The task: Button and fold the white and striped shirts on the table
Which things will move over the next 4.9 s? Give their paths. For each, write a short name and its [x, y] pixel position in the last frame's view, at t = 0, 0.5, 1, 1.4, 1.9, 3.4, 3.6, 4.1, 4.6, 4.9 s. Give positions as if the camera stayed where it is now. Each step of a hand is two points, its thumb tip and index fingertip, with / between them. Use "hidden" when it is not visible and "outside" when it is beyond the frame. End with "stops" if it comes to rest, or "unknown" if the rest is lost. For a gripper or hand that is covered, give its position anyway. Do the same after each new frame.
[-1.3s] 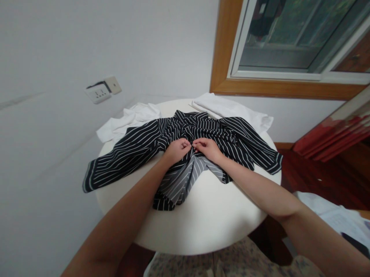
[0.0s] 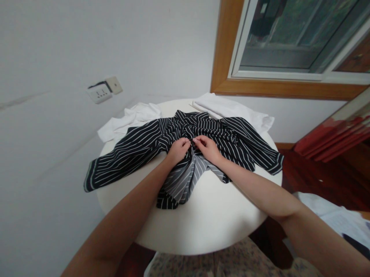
left hand: [190, 142]/[191, 147] [191, 143]/[192, 146] [193, 144]/[192, 147] [189, 141]/[188, 143] [188, 135]/[187, 137] [199, 160]/[189, 169] [200, 158]/[195, 170] [199, 154]/[194, 152] [198, 153]/[194, 155] [195, 146]/[192, 153]
right hand: [194, 141]/[193, 144] [195, 140]/[197, 146] [194, 138]/[196, 144] [199, 142]/[197, 143] [204, 149]/[202, 147] [199, 144]/[198, 146] [199, 143]/[198, 147] [200, 142]/[200, 145] stops

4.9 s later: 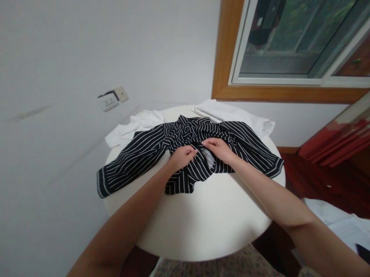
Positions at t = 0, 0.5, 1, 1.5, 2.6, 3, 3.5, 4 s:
black shirt with white stripes: [194, 141] [193, 140] [193, 140] [193, 141] [194, 141] [194, 141] [195, 141] [195, 151]
left hand: [198, 151]/[195, 157] [198, 151]/[197, 156] [197, 151]/[196, 155] [198, 148]/[197, 156] [197, 151]/[194, 155] [195, 150]/[193, 155] [198, 153]/[195, 158] [190, 147]/[189, 150]
right hand: [203, 143]/[201, 147] [200, 146]/[199, 152] [201, 148]/[198, 151] [199, 154]/[198, 152] [199, 150]/[198, 150] [199, 150]/[197, 152] [200, 150]/[201, 153] [202, 147]/[202, 151]

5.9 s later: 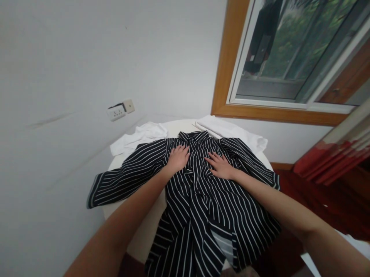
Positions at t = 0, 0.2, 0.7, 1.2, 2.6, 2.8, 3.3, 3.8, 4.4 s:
black shirt with white stripes: [201, 192] [201, 193] [202, 194] [200, 194] [199, 206] [199, 209] [200, 207] stops
left hand: [189, 153]/[188, 147] [188, 150]/[185, 147] [191, 150]/[190, 148] [193, 153]/[192, 149] [194, 168]/[189, 158] [194, 170]/[188, 159] [194, 167]/[192, 158] [194, 164]/[189, 155] [190, 162]/[184, 156]
right hand: [209, 168]/[206, 157] [213, 167]/[211, 158] [203, 158]/[203, 158] [197, 151]/[197, 153] [204, 169]/[205, 159] [203, 169]/[204, 159] [207, 165]/[208, 157] [205, 164]/[208, 155] [210, 158]/[210, 151]

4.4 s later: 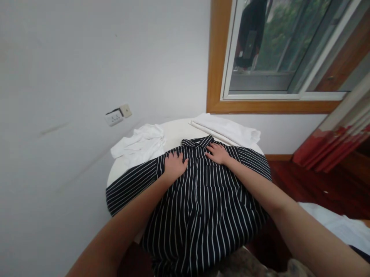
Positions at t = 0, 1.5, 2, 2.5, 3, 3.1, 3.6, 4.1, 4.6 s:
left hand: [188, 158]/[181, 153] [194, 164]/[187, 154] [193, 163]/[185, 153] [193, 154]/[185, 147] [161, 156]/[156, 152] [146, 167]/[139, 164] [128, 175]/[117, 179] [175, 143]/[177, 146] [173, 146]/[176, 146]
right hand: [206, 153]/[207, 147] [207, 163]/[209, 156] [205, 147]/[207, 145] [202, 153]/[204, 147] stops

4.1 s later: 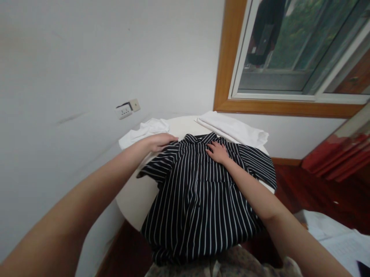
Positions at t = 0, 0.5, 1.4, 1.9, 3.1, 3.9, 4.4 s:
left hand: [179, 139]/[180, 142] [177, 142]/[180, 142] [175, 147]/[171, 148] [165, 146]/[164, 141] [172, 148]/[171, 141] [189, 153]/[188, 150] [192, 162]/[189, 153]
right hand: [206, 150]/[207, 145] [208, 147]/[206, 146] [211, 167]/[208, 164] [219, 164]/[216, 160] [212, 173]/[209, 162] [202, 166]/[202, 157] [214, 140]/[215, 141]

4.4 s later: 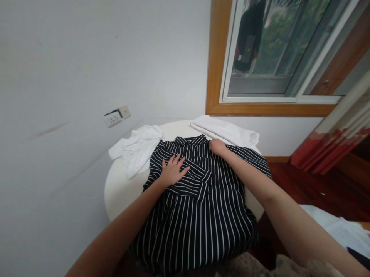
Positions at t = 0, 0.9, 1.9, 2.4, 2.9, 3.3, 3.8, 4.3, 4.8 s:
left hand: [189, 168]/[186, 158] [186, 163]/[181, 154] [173, 161]/[175, 154] [173, 161]/[175, 155] [173, 161]/[175, 155] [174, 161]/[175, 155] [173, 155]/[174, 153] [180, 164]/[172, 168] [183, 159]/[181, 162]
right hand: [210, 144]/[211, 145] [211, 139]/[208, 138] [247, 148]/[249, 150] [198, 154]/[199, 152] [220, 161]/[225, 163] [219, 164]/[220, 161] [182, 159]/[186, 164] [215, 142]/[212, 141] [223, 136]/[220, 139]

